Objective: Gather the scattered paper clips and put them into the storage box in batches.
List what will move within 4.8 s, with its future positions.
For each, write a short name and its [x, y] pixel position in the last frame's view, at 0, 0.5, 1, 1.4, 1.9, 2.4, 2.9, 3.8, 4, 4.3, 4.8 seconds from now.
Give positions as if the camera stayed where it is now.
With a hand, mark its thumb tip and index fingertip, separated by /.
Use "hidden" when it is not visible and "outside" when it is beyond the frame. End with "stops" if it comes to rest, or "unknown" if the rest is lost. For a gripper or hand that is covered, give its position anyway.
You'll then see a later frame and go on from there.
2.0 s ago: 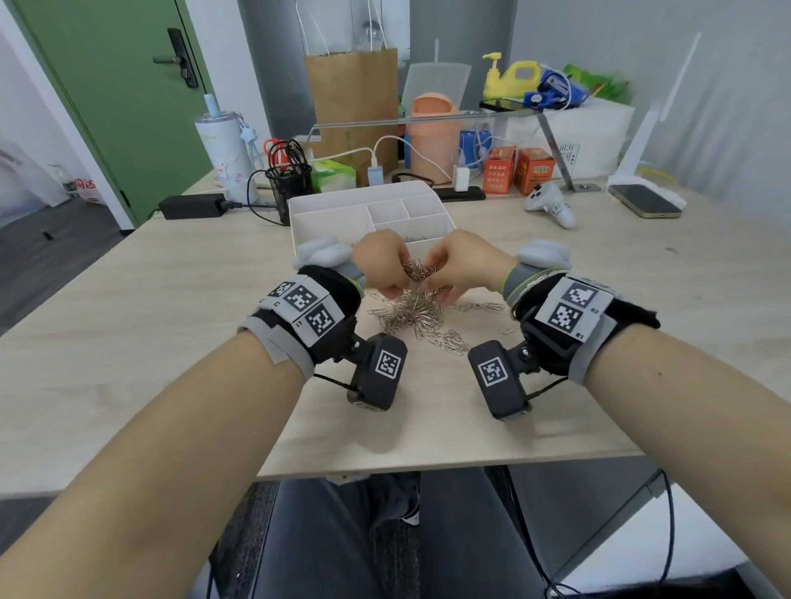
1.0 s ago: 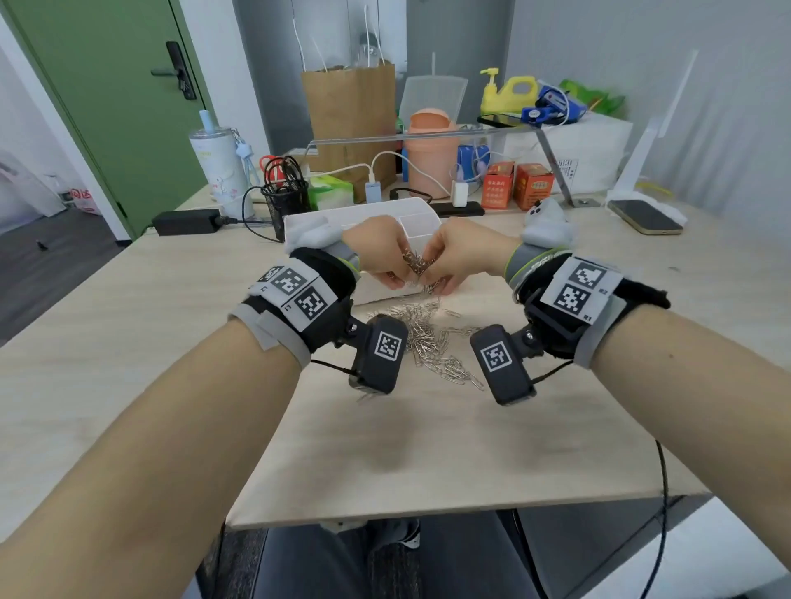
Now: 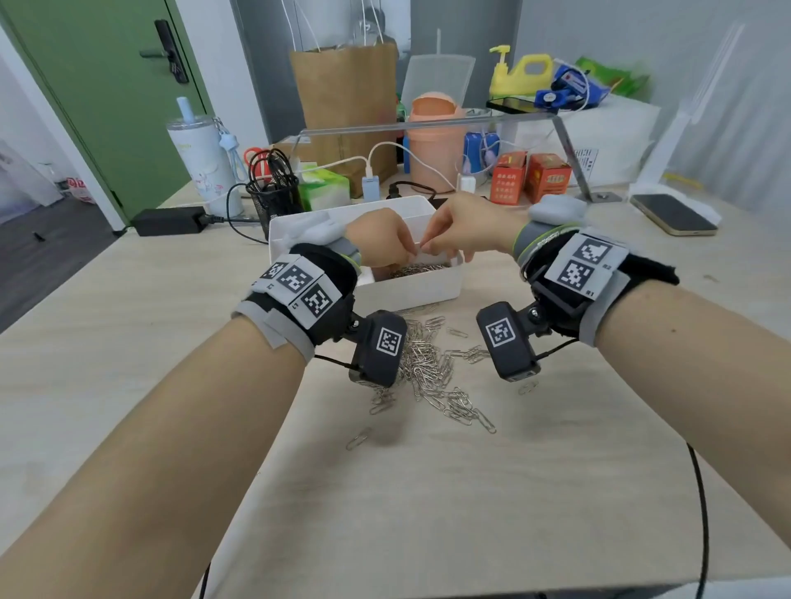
bunch of silver paper clips: hidden hidden hidden hidden hidden hidden [419, 365] [413, 346] [414, 323] [417, 321] [418, 236]
left hand: [413, 255]/[413, 253] [418, 315]/[423, 314] [412, 347]/[417, 325] [356, 399]/[346, 400] [352, 407]/[336, 399] [390, 396]/[357, 378] [395, 399]/[386, 329] [406, 356]/[401, 342] [411, 336]/[404, 325] [415, 336]/[408, 324] [415, 247]/[410, 244]
right hand: [426, 249]/[424, 249] [442, 325]/[433, 313] [448, 336]/[450, 314] [485, 366]/[484, 352] [515, 392]/[542, 389] [464, 390]/[492, 379] [442, 379]/[466, 367] [420, 360]/[420, 340] [425, 341]/[424, 323] [423, 346]/[424, 326] [430, 248]/[429, 236]

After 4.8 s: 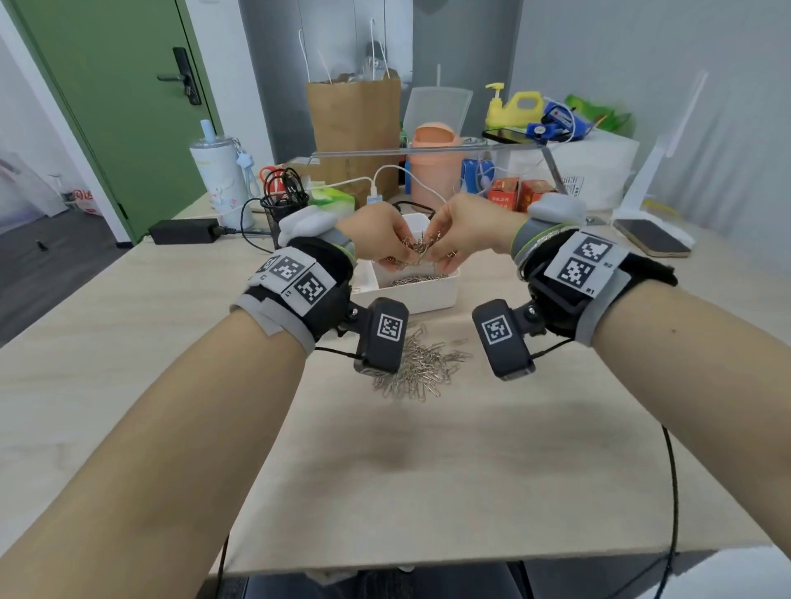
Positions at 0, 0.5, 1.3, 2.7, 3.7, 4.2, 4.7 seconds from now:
bunch of silver paper clips: [420, 248] [416, 278] hidden hidden hidden hidden hidden
bunch of silver paper clips: hidden hidden [413, 359] [415, 353] [414, 265] [409, 269] [409, 280]
left hand: [417, 258]/[413, 255] [401, 268]/[404, 264] [406, 326]/[418, 321] [406, 363]/[406, 347] [411, 271]/[409, 268] [396, 259]/[393, 256] [400, 258]/[404, 260]
right hand: [431, 259]/[430, 249] [425, 262]/[421, 257] [444, 352]/[438, 340] [418, 362]/[421, 349] [422, 271]/[423, 264] [405, 258]/[406, 256] [420, 253]/[418, 255]

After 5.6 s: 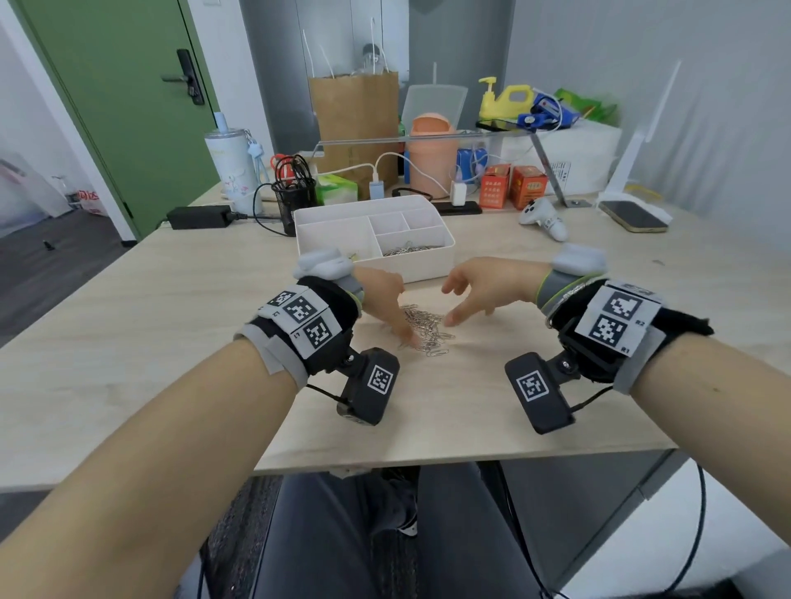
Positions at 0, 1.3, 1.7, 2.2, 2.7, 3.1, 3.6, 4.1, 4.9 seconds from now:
bunch of silver paper clips: [425, 329] [422, 320] [419, 303] [419, 277] [425, 206] [414, 249] hidden hidden hidden
left hand: [423, 341]/[402, 289] [412, 328]/[418, 318] [407, 312]/[411, 314] [412, 288]/[410, 286] [417, 216]/[417, 215] [410, 239]/[415, 233] [405, 256]/[402, 260] [391, 307]/[407, 310] [390, 301]/[395, 317]
right hand: [442, 322]/[444, 290] [426, 331]/[427, 322] [424, 317]/[425, 314] [422, 295]/[424, 291] [427, 221]/[427, 216] [430, 234]/[427, 233] [423, 284]/[411, 280] [425, 327]/[409, 314] [412, 328]/[410, 326]

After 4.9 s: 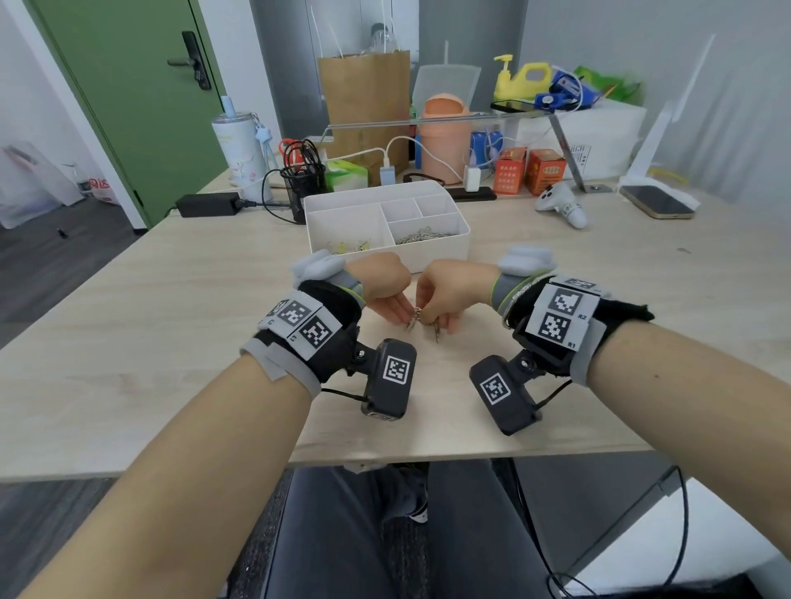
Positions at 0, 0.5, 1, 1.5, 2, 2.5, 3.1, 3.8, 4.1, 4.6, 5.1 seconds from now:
bunch of silver paper clips: [420, 317] [427, 312] [429, 271] [404, 289] [390, 299] [380, 298] [377, 304] [402, 304] [392, 299] [364, 298] [363, 307]
left hand: [403, 291]/[408, 307] [410, 279]/[412, 307] [421, 224]/[435, 290] [422, 261]/[426, 289] [414, 284]/[410, 297] [400, 282]/[403, 301] [395, 283]/[402, 310] [414, 250]/[428, 303] [406, 271]/[416, 290] [379, 277]/[384, 302] [378, 280]/[384, 308]
right hand: [426, 319]/[423, 317] [436, 308]/[432, 311] [439, 274]/[435, 276] [433, 276]/[440, 268] [486, 324]/[489, 318] [422, 323]/[440, 299] [422, 316]/[429, 318] [416, 278]/[416, 277] [393, 282]/[395, 277] [401, 334]/[415, 321] [418, 311]/[416, 317]

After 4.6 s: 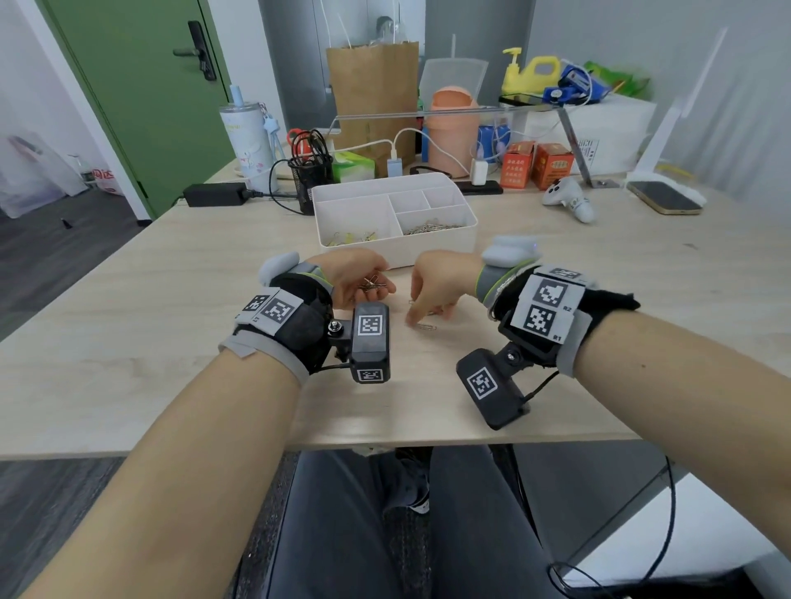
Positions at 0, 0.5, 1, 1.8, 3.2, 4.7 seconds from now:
bunch of silver paper clips: [372, 285] [371, 294] [405, 289] [366, 293] [352, 298] [387, 266]
left hand: [386, 267]/[392, 291] [386, 269]/[392, 297] [416, 235]/[432, 271] [383, 266]/[386, 293] [374, 269]/[374, 300] [404, 249]/[409, 260]
right hand: [407, 323]/[421, 310] [425, 301]/[422, 307] [411, 269]/[409, 266] [425, 319]/[429, 322] [404, 307]/[410, 304] [428, 247]/[429, 252]

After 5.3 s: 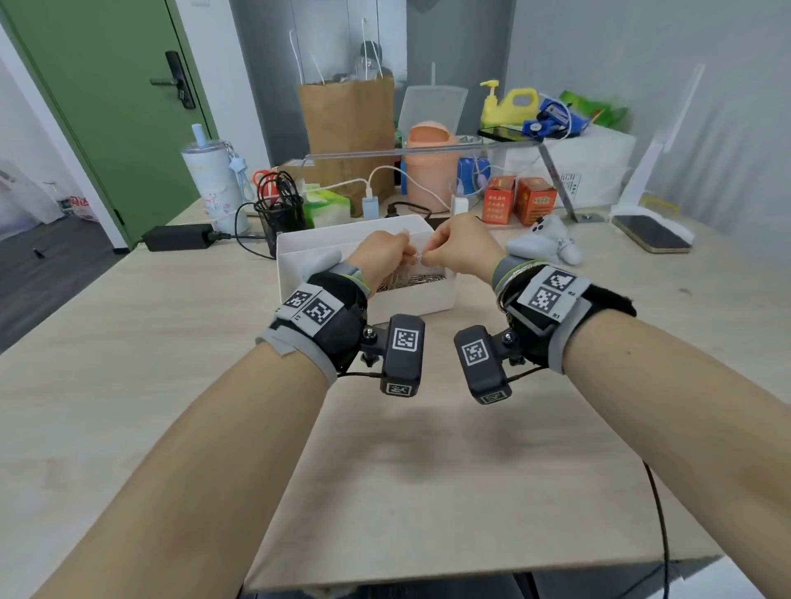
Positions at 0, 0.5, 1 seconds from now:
left hand: [406, 234]/[422, 259] [392, 242]/[394, 261] [337, 291]/[338, 303]
right hand: [425, 258]/[424, 259] [420, 275]/[429, 279] [432, 285]/[437, 285]

